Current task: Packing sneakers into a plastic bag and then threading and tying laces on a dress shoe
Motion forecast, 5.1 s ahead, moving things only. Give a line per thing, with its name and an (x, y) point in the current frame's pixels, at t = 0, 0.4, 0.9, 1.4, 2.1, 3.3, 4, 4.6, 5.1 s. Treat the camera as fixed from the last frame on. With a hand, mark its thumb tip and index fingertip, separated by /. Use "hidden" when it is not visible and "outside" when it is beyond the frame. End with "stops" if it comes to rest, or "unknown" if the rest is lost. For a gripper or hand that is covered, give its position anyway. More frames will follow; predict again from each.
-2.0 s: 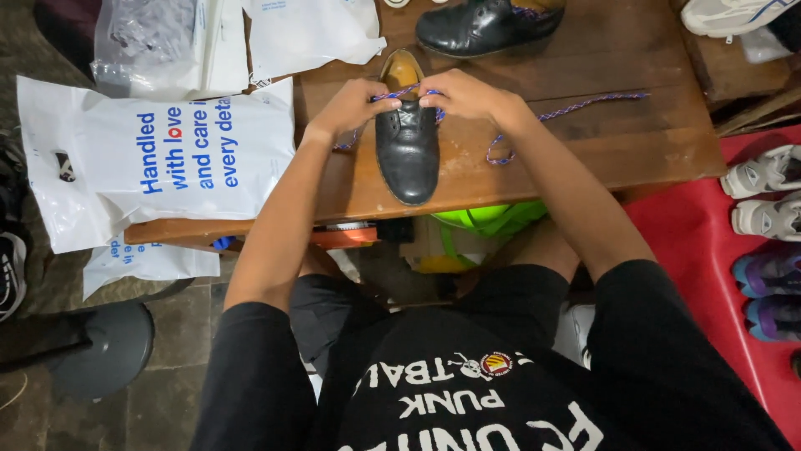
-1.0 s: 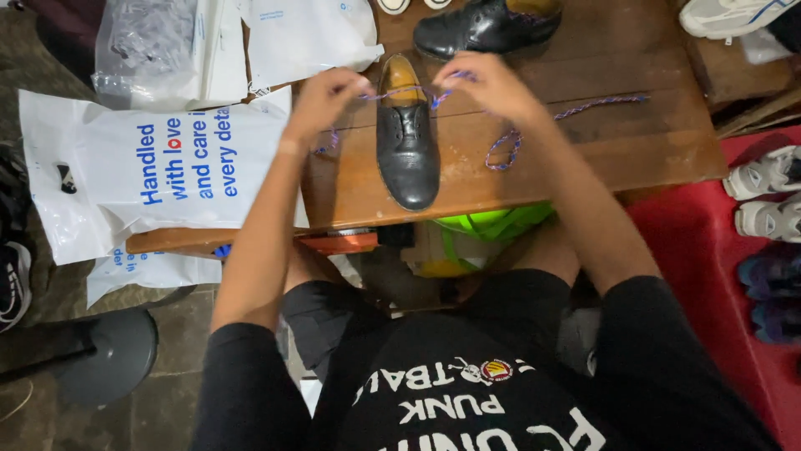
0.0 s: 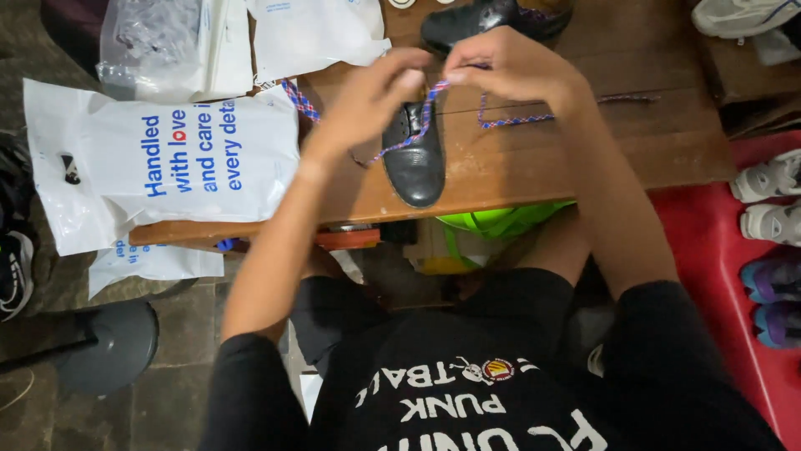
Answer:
blue, red and white patterned shoelace: (432, 95) (386, 78) (237, 82) (226, 98) (281, 149) stops
left hand: (416, 74)/(429, 57) (317, 89)/(329, 94) (83, 78)/(78, 98) (56, 93)/(67, 109) (372, 125)/(383, 118) (421, 142)/(420, 131) (406, 132)/(409, 134) (399, 131)/(399, 128) (431, 181)/(422, 166)
right hand: (447, 78)/(449, 87) (516, 79)/(518, 97) (559, 95)/(559, 112) (547, 118)/(544, 127) (464, 123)/(465, 129) (433, 131)/(435, 126) (431, 131)/(420, 119) (433, 131)/(416, 113) (422, 113)/(411, 112)

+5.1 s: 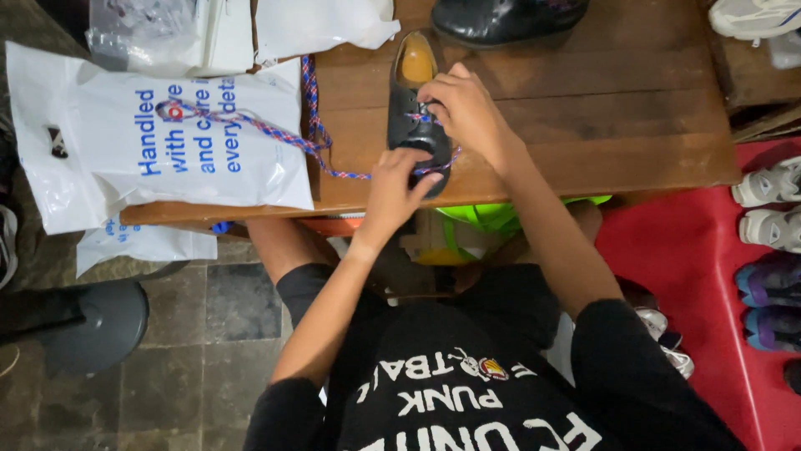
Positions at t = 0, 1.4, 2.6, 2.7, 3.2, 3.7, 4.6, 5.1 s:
blue, red and white patterned shoelace: (288, 139) (293, 143) (287, 135) (286, 134) (332, 150) (317, 109) (373, 105) (444, 97)
left hand: (440, 175)/(431, 159) (459, 134)/(427, 98) (374, 139)/(356, 157) (368, 142)/(366, 151) (365, 134)/(364, 148) (256, 99)/(261, 121) (367, 103)/(359, 129) (334, 101)/(341, 120)
right hand: (433, 103)/(423, 101) (431, 95)/(431, 98) (435, 88)/(430, 89) (434, 82)/(428, 65) (420, 124)/(421, 131) (472, 125)/(468, 131) (426, 107)/(425, 116) (652, 93)/(648, 105)

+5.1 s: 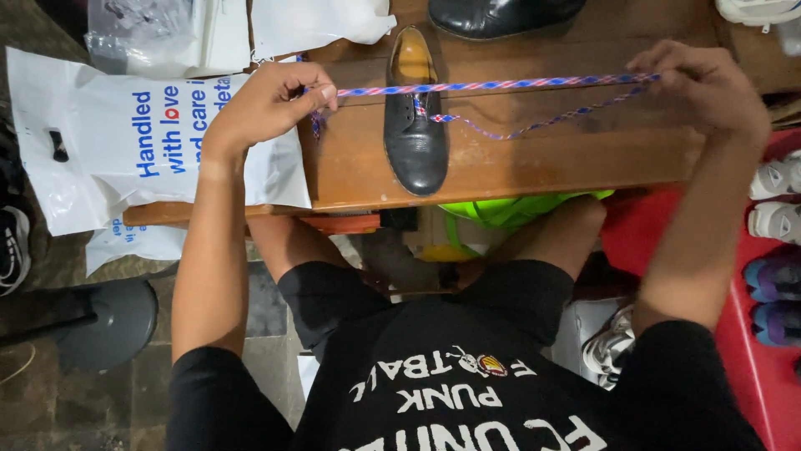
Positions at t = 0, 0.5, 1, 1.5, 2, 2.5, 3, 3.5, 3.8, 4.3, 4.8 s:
blue, red and white patterned shoelace: (438, 88) (440, 119) (446, 107) (523, 118) (536, 114) (490, 137) (533, 126) stops
left hand: (325, 94)/(332, 112) (400, 94)/(397, 113) (405, 103)/(399, 124) (353, 106)/(350, 127) (341, 106)/(337, 130) (408, 119)/(411, 125) (419, 126)/(407, 116) (397, 125)/(400, 114) (395, 122)/(395, 123) (401, 127)/(398, 132) (403, 132)/(397, 136)
right hand: (654, 77)/(650, 90) (575, 72)/(571, 57) (461, 103)/(461, 112) (651, 70)/(641, 78) (688, 64)/(686, 80) (518, 90)/(503, 82) (425, 112)/(431, 124) (421, 116)/(416, 121) (427, 108)/(427, 106) (427, 116)/(421, 114) (426, 119)/(418, 115)

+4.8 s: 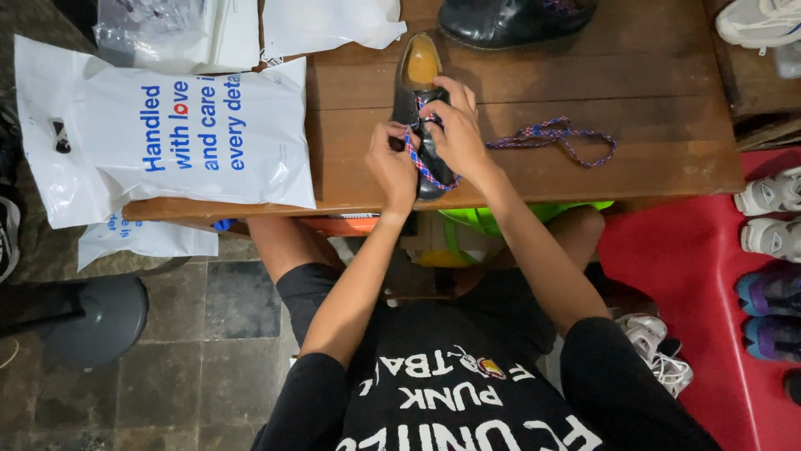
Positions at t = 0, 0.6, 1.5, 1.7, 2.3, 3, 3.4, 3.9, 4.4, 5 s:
blue, red and white patterned shoelace: (538, 133) (537, 133) (533, 137) (531, 136) (468, 147) (238, 117) (260, 128) (450, 184) (436, 118) (440, 112)
left hand: (409, 136)/(403, 140) (409, 135)/(406, 137) (411, 132)/(415, 99) (411, 133)/(413, 100) (362, 111)/(378, 115) (10, 88)/(36, 107) (114, 107)/(93, 69) (417, 120)/(432, 89) (428, 96)/(421, 105) (440, 92)/(440, 95)
right hand: (432, 124)/(424, 120) (430, 126)/(423, 120) (439, 107)/(426, 110) (440, 99)/(430, 99) (477, 89)/(467, 94) (471, 89)/(462, 93) (463, 93)/(457, 95) (464, 92)/(459, 96) (522, 81)/(516, 82) (527, 75)/(520, 76)

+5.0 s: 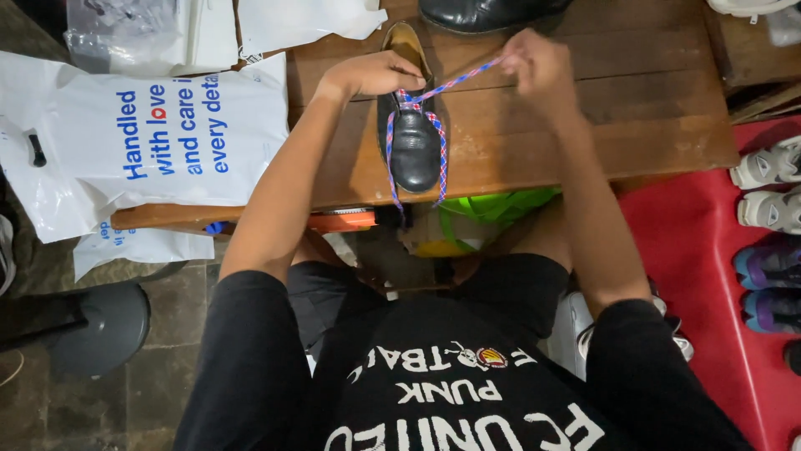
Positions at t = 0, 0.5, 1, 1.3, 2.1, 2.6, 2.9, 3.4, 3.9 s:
blue, red and white patterned shoelace: (425, 103) (428, 108) (425, 111) (428, 109) (450, 127) (462, 88) (458, 115) stops
left hand: (424, 83)/(425, 85) (423, 80)/(425, 79) (422, 81)/(423, 94) (421, 83)/(425, 82) (423, 82)/(425, 81) (422, 84)/(425, 88) (423, 83)/(425, 85) (422, 84)/(425, 82) (430, 106)/(403, 103)
right hand: (513, 60)/(506, 61) (698, 56)/(730, 46) (420, 111)/(428, 104) (471, 75)/(478, 79) (519, 74)/(516, 59) (464, 86)/(470, 84) (452, 160)/(445, 154) (410, 180)/(402, 182) (357, 160)/(342, 153)

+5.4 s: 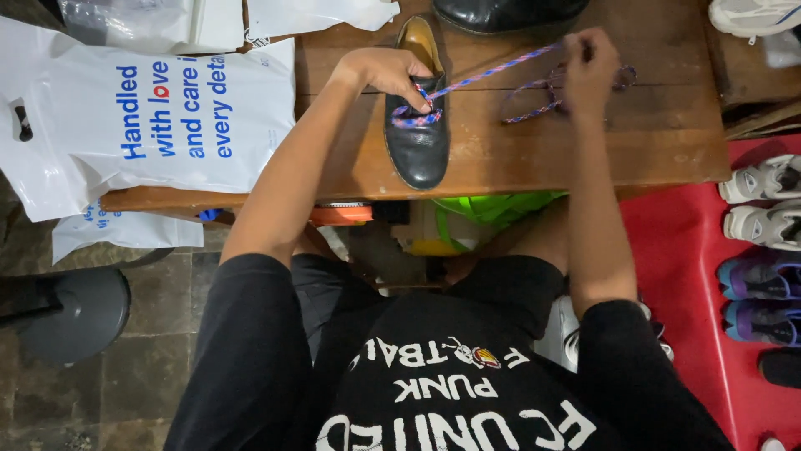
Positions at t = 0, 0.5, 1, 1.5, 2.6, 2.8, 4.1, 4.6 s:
blue, red and white patterned shoelace: (501, 68) (534, 73) (556, 94) stops
left hand: (427, 114)/(428, 106) (448, 79)/(429, 85) (430, 94)/(420, 95) (427, 97)/(408, 107) (411, 111)/(415, 107) (409, 109)/(411, 110) (417, 109)/(386, 100) (409, 115)/(405, 113)
right hand: (572, 30)/(571, 46) (622, 40)/(619, 53) (446, 98)/(430, 72) (434, 87)/(444, 73) (433, 99)/(435, 93) (433, 97)/(436, 94) (441, 97)/(441, 76) (427, 101)/(435, 95)

